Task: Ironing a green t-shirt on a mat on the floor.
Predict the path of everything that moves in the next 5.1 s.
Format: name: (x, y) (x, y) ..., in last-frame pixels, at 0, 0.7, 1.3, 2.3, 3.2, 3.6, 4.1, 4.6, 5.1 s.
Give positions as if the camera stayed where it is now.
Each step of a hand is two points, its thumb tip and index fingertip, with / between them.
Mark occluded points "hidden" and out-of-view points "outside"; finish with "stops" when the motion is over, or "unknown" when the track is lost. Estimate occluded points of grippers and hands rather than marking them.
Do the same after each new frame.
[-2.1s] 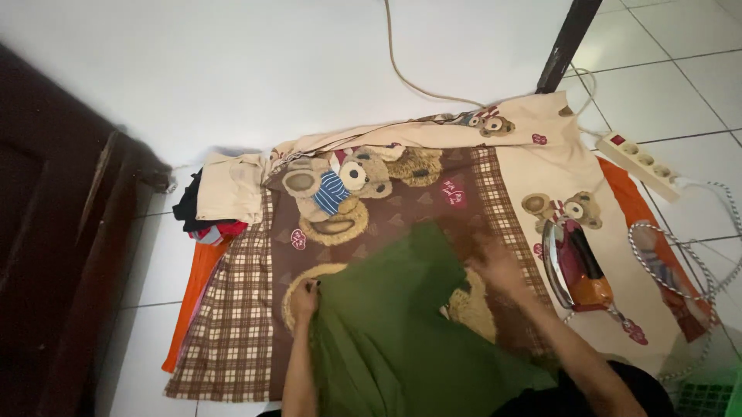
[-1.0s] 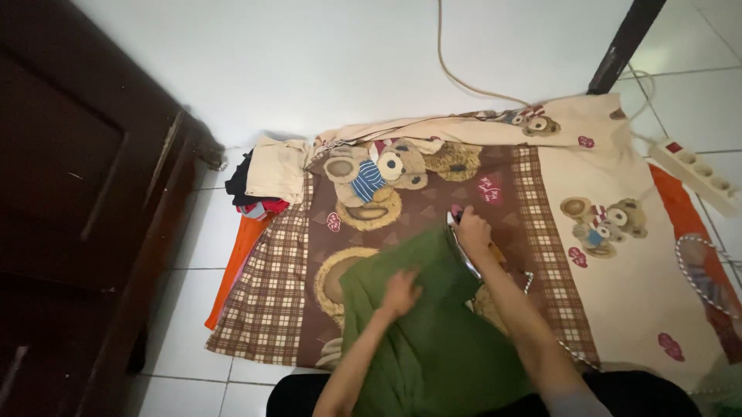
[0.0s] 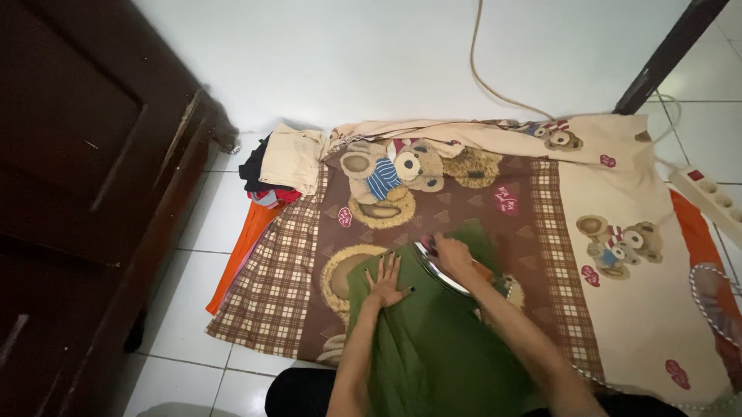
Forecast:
green t-shirt: (431, 327) (431, 327) (431, 327) (443, 333) (504, 338) hidden (430, 263) (414, 207) (405, 203)
maroon and orange clothes iron: (450, 264) (444, 257) (487, 246) (569, 286) (669, 331) stops
left hand: (414, 292)/(399, 255) (416, 290)/(399, 253) (414, 290)/(398, 253) (382, 271)/(378, 260) (417, 66)/(417, 57) outside outside (255, 13)/(238, 2) (256, 186)/(267, 184)
right hand: (427, 254)/(440, 242) (420, 248)/(432, 235) (471, 224)/(487, 218) (545, 262)/(567, 253) (525, 349)/(517, 308) (481, 308)/(494, 264) (538, 247)/(530, 235) (634, 180)/(621, 160) (618, 218)/(590, 218)

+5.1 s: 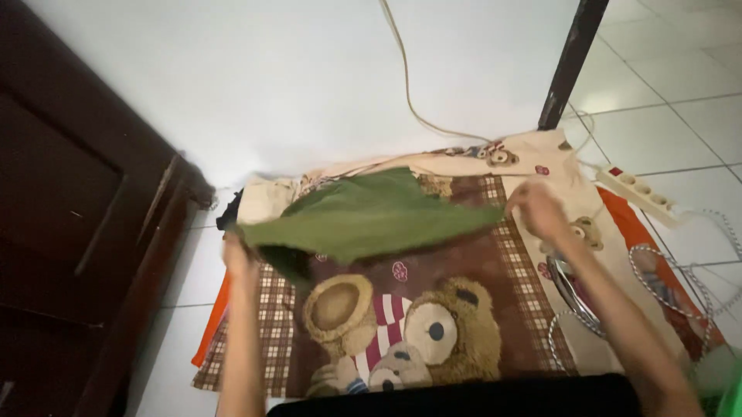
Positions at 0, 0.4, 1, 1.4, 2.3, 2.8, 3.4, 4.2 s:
green t-shirt: (354, 218) (355, 237) (365, 243) (366, 261) (359, 270) (357, 267) (356, 266) (370, 270)
maroon and orange clothes iron: (580, 290) (580, 290) (580, 290) (580, 290) (580, 290) (580, 290) (580, 290) (545, 296)
left hand: (228, 228)/(238, 225) (352, 288)/(350, 294) (358, 309)/(352, 295) (382, 311)/(377, 312) (449, 265)/(442, 260) (448, 260)/(451, 253) (454, 281)/(452, 266) (393, 358)/(378, 339)
right hand: (528, 208)/(508, 212) (467, 271)/(474, 268) (494, 264)/(494, 262) (477, 288)/(480, 287) (480, 293)/(483, 298) (476, 319)/(475, 308) (493, 321)/(496, 331) (523, 258)/(543, 242)

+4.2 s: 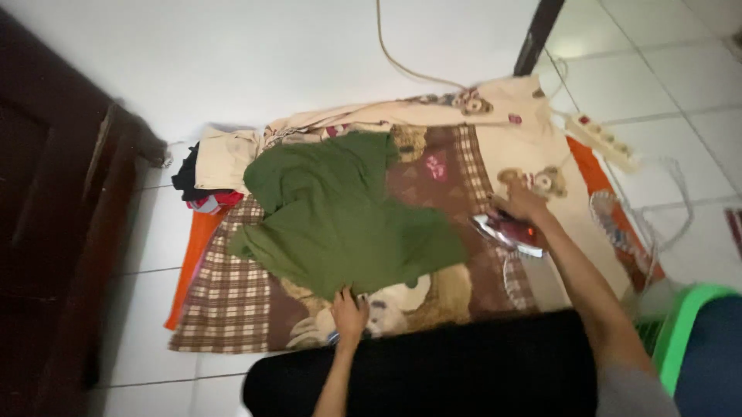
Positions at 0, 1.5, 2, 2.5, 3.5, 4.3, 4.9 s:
maroon and orange clothes iron: (510, 233) (444, 256) (438, 229) (452, 249) (470, 250) (422, 223) (429, 265)
left hand: (368, 299)/(353, 283) (333, 285)/(326, 289) (329, 285)/(314, 289) (330, 283)/(328, 290) (324, 283)/(320, 289) (325, 283)/(320, 288) (322, 285)/(312, 289)
right hand: (491, 198)/(510, 183) (422, 261)/(425, 244) (415, 220)/(427, 210) (426, 248)/(437, 237) (444, 252)/(451, 239) (394, 232)/(398, 219) (404, 274)/(407, 253)

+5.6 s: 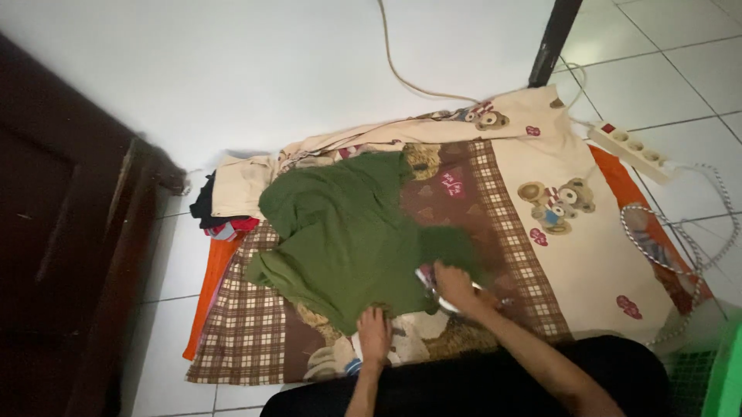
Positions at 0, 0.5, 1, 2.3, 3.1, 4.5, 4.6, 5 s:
green t-shirt: (348, 241) (358, 239) (358, 225) (465, 316) (433, 331) (425, 337) stops
maroon and orange clothes iron: (454, 291) (547, 246) (603, 255) (603, 255) (603, 255) (446, 279) (456, 282) (433, 273)
left hand: (388, 318)/(381, 307) (383, 309)/(380, 301) (366, 267)/(367, 263) (390, 282)/(393, 285) (416, 241)/(409, 243) (360, 283)/(360, 284) stops
right hand: (438, 286)/(441, 272) (523, 233)/(538, 220) (486, 254)/(489, 251) (543, 213)/(554, 211) (476, 276)/(489, 270) (415, 279)/(421, 262) (430, 282)/(437, 265) (400, 272)/(405, 252)

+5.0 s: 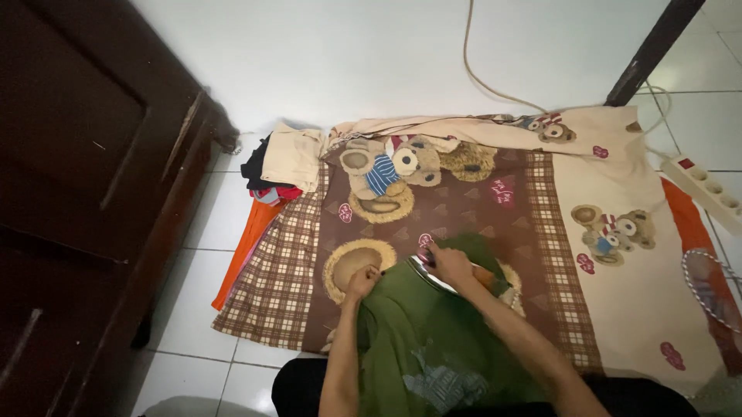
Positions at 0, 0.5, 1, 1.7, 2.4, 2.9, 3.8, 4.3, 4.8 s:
green t-shirt: (435, 334) (430, 329) (432, 329) (431, 326) (428, 326) (427, 339) (411, 298) (460, 294) (392, 284)
maroon and orange clothes iron: (454, 273) (477, 245) (491, 269) (461, 284) (512, 265) (630, 297) stops
left hand: (382, 271)/(380, 272) (380, 270)/(378, 269) (380, 267)/(379, 270) (380, 269)/(376, 270) (377, 270)/(375, 270) (387, 260)/(387, 260) (244, 259)/(217, 258) (231, 243)/(241, 231) (248, 262)/(251, 264)
right hand: (422, 266)/(430, 248) (459, 226)/(474, 218) (465, 260)/(475, 251) (434, 277)/(443, 261) (494, 246)/(507, 238) (517, 328)/(531, 337) (609, 294)/(603, 288) (602, 190)/(592, 189) (484, 238)/(504, 229)

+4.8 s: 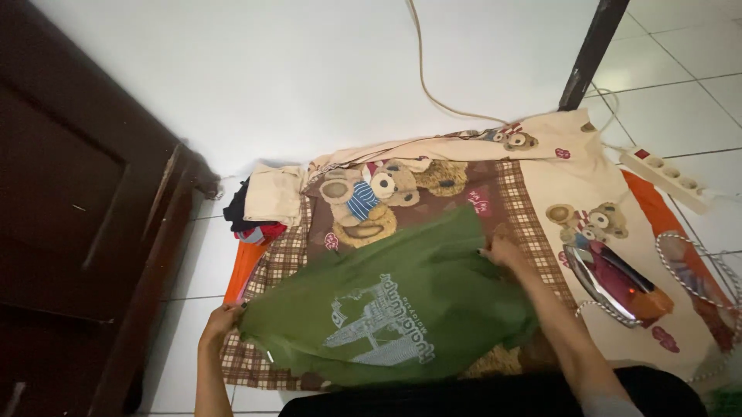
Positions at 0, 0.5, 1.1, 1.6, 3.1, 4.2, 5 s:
green t-shirt: (394, 307) (400, 310) (438, 249) (427, 123) (426, 260) (423, 253) (427, 255)
left hand: (248, 301)/(252, 304) (263, 318)/(258, 330) (230, 233)/(232, 220) (205, 123)/(201, 111) (348, 299)/(332, 284) (322, 275)/(339, 274) (318, 280)/(321, 278)
right hand: (477, 251)/(496, 240) (470, 242)/(480, 248) (601, 141)/(601, 127) (668, 56)/(664, 48) (478, 285)/(490, 276) (374, 249)/(380, 230) (384, 284)/(394, 275)

